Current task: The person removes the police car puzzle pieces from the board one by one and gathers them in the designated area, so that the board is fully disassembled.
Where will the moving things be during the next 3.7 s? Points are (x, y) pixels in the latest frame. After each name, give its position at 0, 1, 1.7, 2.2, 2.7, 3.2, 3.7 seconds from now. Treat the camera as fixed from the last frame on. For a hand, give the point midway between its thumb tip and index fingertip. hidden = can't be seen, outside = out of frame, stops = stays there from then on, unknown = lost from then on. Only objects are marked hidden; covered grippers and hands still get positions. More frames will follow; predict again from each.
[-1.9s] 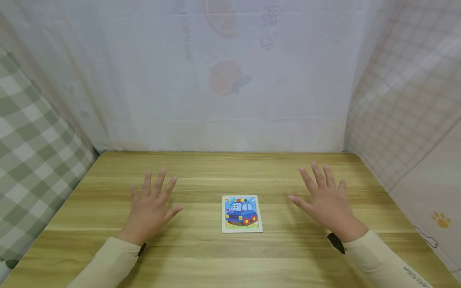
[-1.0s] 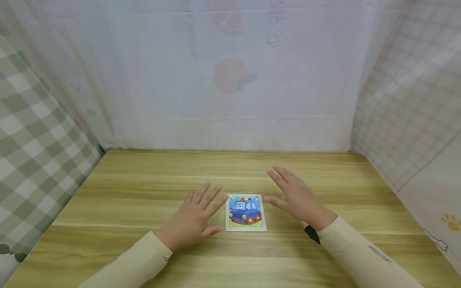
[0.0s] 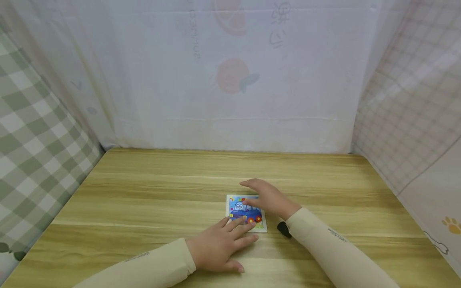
blue sky corner puzzle piece with yellow patch: (235, 202) (235, 202) (233, 201) (233, 200) (233, 199) (235, 195) (255, 192)
right hand: (246, 195) (238, 203) (238, 203) (239, 203) (237, 202) (241, 193) (261, 189)

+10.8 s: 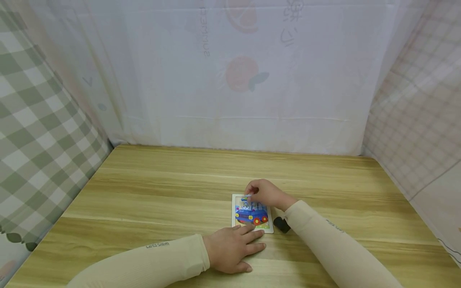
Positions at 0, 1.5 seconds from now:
puzzle piece with police roof lights: (247, 198) (287, 196)
right hand: (252, 199) (291, 193)

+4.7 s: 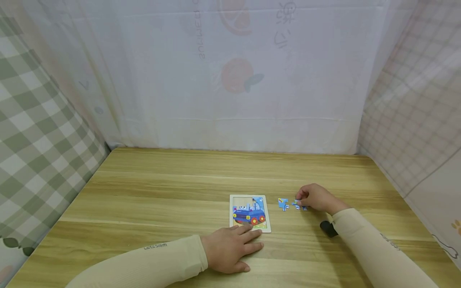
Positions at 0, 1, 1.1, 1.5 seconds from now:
right hand: (304, 204) (304, 204) (303, 200) (294, 192)

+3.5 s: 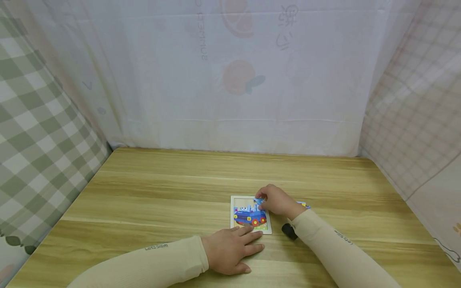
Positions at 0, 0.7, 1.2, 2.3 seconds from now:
blue sky corner puzzle piece with white spot: (259, 202) (258, 201) (259, 201) (279, 190)
right hand: (263, 206) (263, 204) (263, 203) (282, 189)

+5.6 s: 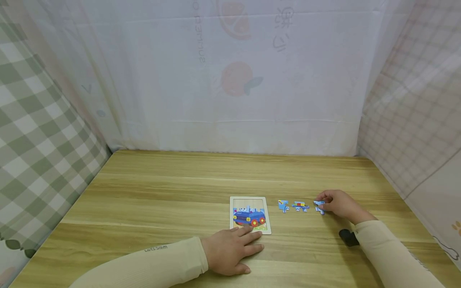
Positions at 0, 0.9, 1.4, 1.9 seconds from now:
right hand: (325, 206) (324, 206) (324, 206) (316, 193)

